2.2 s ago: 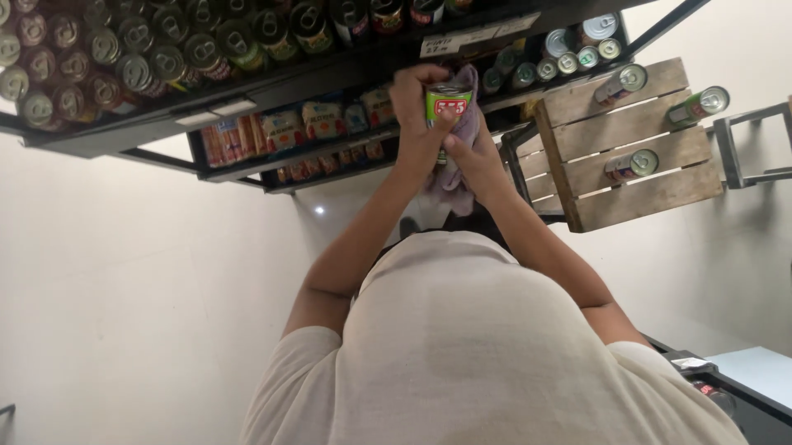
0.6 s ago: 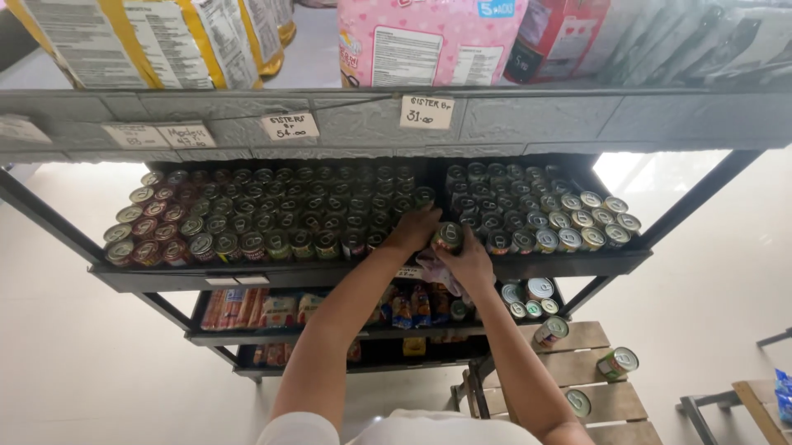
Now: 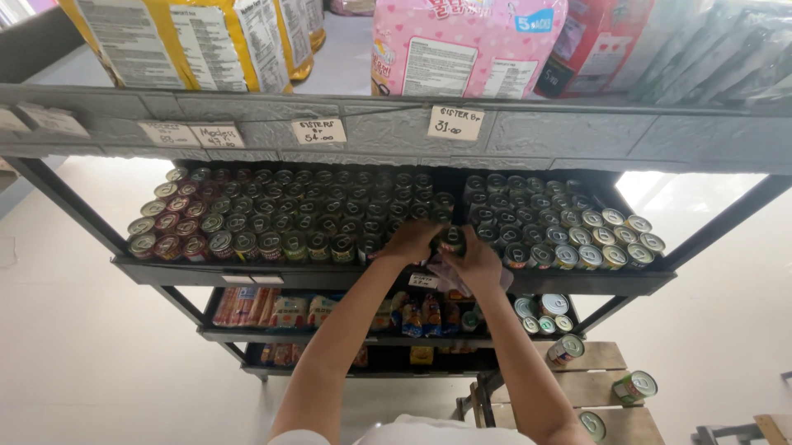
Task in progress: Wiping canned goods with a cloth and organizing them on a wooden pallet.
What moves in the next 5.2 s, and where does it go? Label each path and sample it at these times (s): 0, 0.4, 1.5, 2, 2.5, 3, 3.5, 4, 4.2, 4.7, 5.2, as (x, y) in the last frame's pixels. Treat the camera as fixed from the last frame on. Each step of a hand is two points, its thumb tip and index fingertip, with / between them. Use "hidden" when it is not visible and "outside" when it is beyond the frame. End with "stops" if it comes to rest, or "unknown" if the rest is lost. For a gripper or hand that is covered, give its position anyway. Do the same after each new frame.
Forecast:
purple cloth: (455, 277) (457, 286) (714, 433) outside (711, 412) (669, 375) (629, 381) outside (575, 439) outside outside
green-label can: (452, 240) (447, 251) (496, 263) stops
green-label can: (634, 387) (634, 387) (634, 387) (632, 399) (659, 403) (620, 373) (592, 380) outside outside outside (543, 442)
left hand: (422, 245)/(444, 227) (427, 252)/(445, 231) (595, 366)/(613, 362) (619, 426)/(630, 374) (660, 436)/(672, 392) (617, 397)/(628, 359) (598, 414)/(609, 380) outside outside (552, 427)/outside (558, 410)/(566, 441)
right hand: (440, 249)/(462, 225) (439, 262)/(463, 247) outside outside (691, 409)/(711, 408) (662, 385)/(668, 369) (605, 386)/(618, 371) outside (563, 432)/(567, 428) outside outside

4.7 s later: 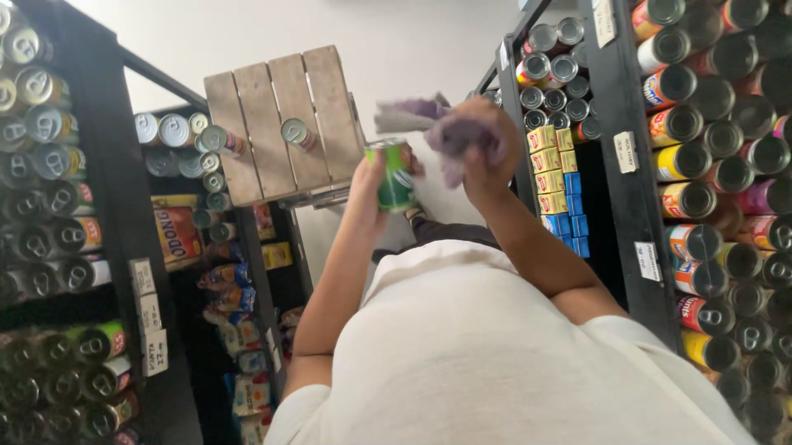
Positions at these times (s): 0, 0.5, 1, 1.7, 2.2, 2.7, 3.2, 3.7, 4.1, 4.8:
purple cloth: (452, 133) (411, 159) (415, 148) (437, 134) (390, 152) (286, 157) (260, 156) (225, 149) (210, 143) (209, 134)
green-label can: (394, 176) (389, 160) (442, 191) (407, 101) (329, 152) (226, 135) (204, 134) (162, 121) (151, 115) (152, 123)
left hand: (375, 153)/(402, 151) (362, 135)/(396, 128) (426, 152)/(430, 164) (378, 102)/(415, 100) (366, 126)/(312, 134) (195, 157)/(166, 129) (198, 87)/(169, 69) (164, 116)/(143, 76) (145, 145)/(113, 123) (138, 116)/(118, 84)
right hand: (468, 155)/(454, 125) (416, 177)/(409, 163) (424, 124)/(443, 155) (478, 135)/(436, 144) (371, 157)/(318, 140) (257, 148)/(212, 114) (223, 150)/(184, 95) (187, 132)/(121, 77) (173, 129)/(129, 76) (176, 139)/(134, 88)

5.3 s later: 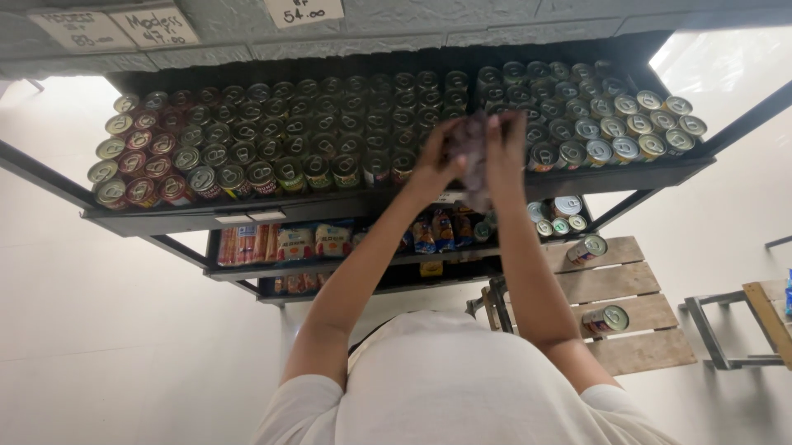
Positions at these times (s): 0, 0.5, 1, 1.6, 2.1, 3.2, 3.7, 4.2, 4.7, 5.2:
purple cloth: (473, 158) (328, 139) (344, 125) (344, 125) (344, 125) (640, 294) (654, 321) (697, 284) (677, 289) (680, 292)
left hand: (474, 153)/(466, 116) (416, 137)/(378, 104) (479, 153)/(453, 122) (464, 150)/(444, 123) (448, 168)/(427, 134) (602, 310)/(593, 277) (611, 336)/(623, 308) (626, 315)/(634, 298) (639, 323)/(622, 312) (629, 322)/(608, 311)
right hand: (493, 120)/(493, 123) (480, 111)/(477, 104) (432, 76)/(445, 66) (428, 79)/(436, 84) (420, 109)/(438, 78) (656, 299)/(663, 286) (644, 326)/(653, 303) (674, 311)/(678, 289) (678, 310)/(657, 308) (685, 290)/(674, 287)

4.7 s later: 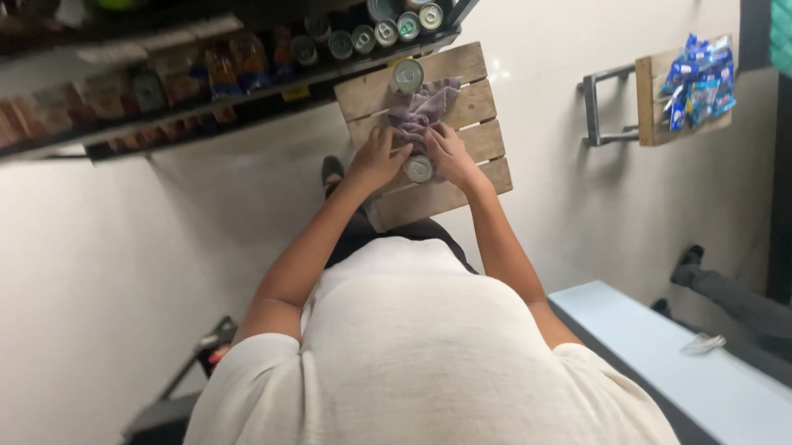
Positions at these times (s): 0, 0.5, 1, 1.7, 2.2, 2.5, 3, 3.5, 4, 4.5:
purple cloth: (421, 109) (433, 111) (490, 97) stops
pair of white-label cans: hidden hidden hidden outside outside outside (388, 23) (430, 42) (474, 86) (499, 105)
pair of white and orange cans: hidden hidden hidden outside outside outside (457, 13) (539, 61) (523, 88) (533, 98)
left hand: (408, 148)/(398, 138) (394, 149)/(382, 138) (329, 34)/outside outside outside outside (394, 35)/outside (429, 56)/(436, 18) (461, 100)/(494, 70) (478, 106)/(519, 96)
right hand: (425, 134)/(416, 132) (441, 107)/(436, 103) (387, 30)/outside outside outside outside (460, 18)/outside (539, 56)/(561, 19) (516, 91)/(529, 55) (524, 94)/(537, 66)

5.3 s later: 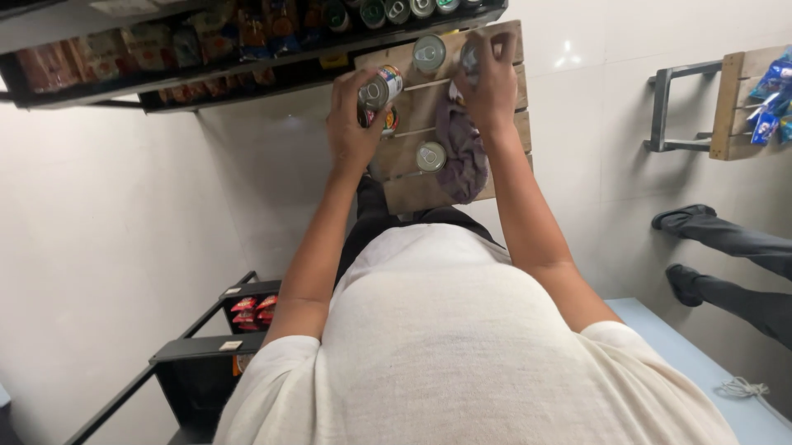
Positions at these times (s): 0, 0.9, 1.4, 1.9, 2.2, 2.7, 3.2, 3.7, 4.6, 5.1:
pair of white-label cans: (381, 99) (449, 79) (466, 62) (475, 67) (475, 61) (474, 53) outside stops
pair of white and orange cans: (468, 69) (512, 78) (493, 74) (504, 69) (504, 65) (506, 53) outside stops
left hand: (387, 109)/(372, 73) (456, 98)/(459, 58) (466, 82)/(476, 37) (490, 108)/(489, 84) (464, 116)/(480, 80) (478, 118)/(482, 74) (333, 34)/outside outside outside outside
right hand: (463, 70)/(470, 34) (509, 75)/(517, 33) (490, 81)/(490, 28) (526, 56)/(533, 36) (529, 79)/(519, 78) (528, 80)/(519, 73) (443, 17)/outside outside outside outside

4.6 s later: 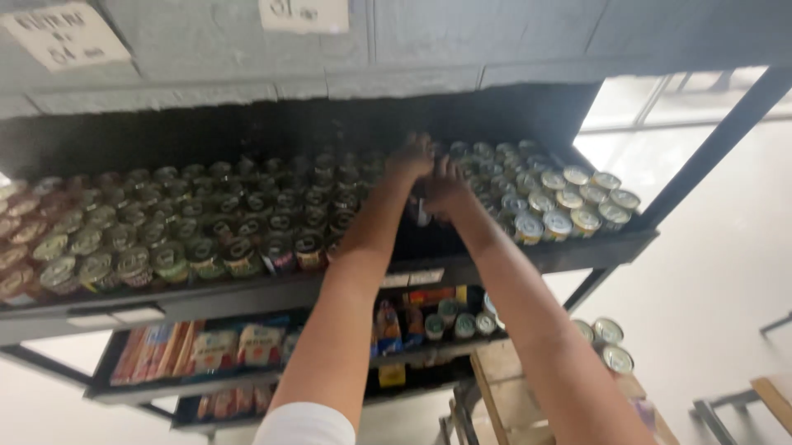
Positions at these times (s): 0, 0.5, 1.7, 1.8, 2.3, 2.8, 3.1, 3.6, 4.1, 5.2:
pair of fruit-print cans: (418, 155) (408, 148) (431, 159) (433, 161) (436, 172) (427, 210) (488, 311) (562, 339) (554, 350) (571, 336)
bunch of fruit-print cans: (433, 198) (427, 184) (440, 195) (441, 197) (449, 214) (510, 221) (559, 336) (670, 394) (673, 386) (585, 373)
white fruit-print can: hidden hidden (420, 203) (419, 204) (426, 223) (479, 259) (544, 374) (655, 433) (661, 404) (567, 395)
left hand: (432, 155)/(427, 142) (429, 149)/(415, 140) (424, 170)/(423, 153) (425, 175)/(427, 154) (430, 169)/(431, 164) (416, 212)/(416, 193) (475, 319)/(475, 302) (547, 370)/(562, 349) (558, 387)/(554, 341) (569, 424)/(555, 377)
right hand: (424, 207)/(432, 172) (401, 189)/(425, 161) (407, 211)/(430, 169) (401, 206)/(432, 161) (415, 218)/(440, 217) (469, 268)/(494, 236) (538, 383)/(549, 351) outside/(665, 415) (655, 406)/(671, 389) (558, 413)/(578, 377)

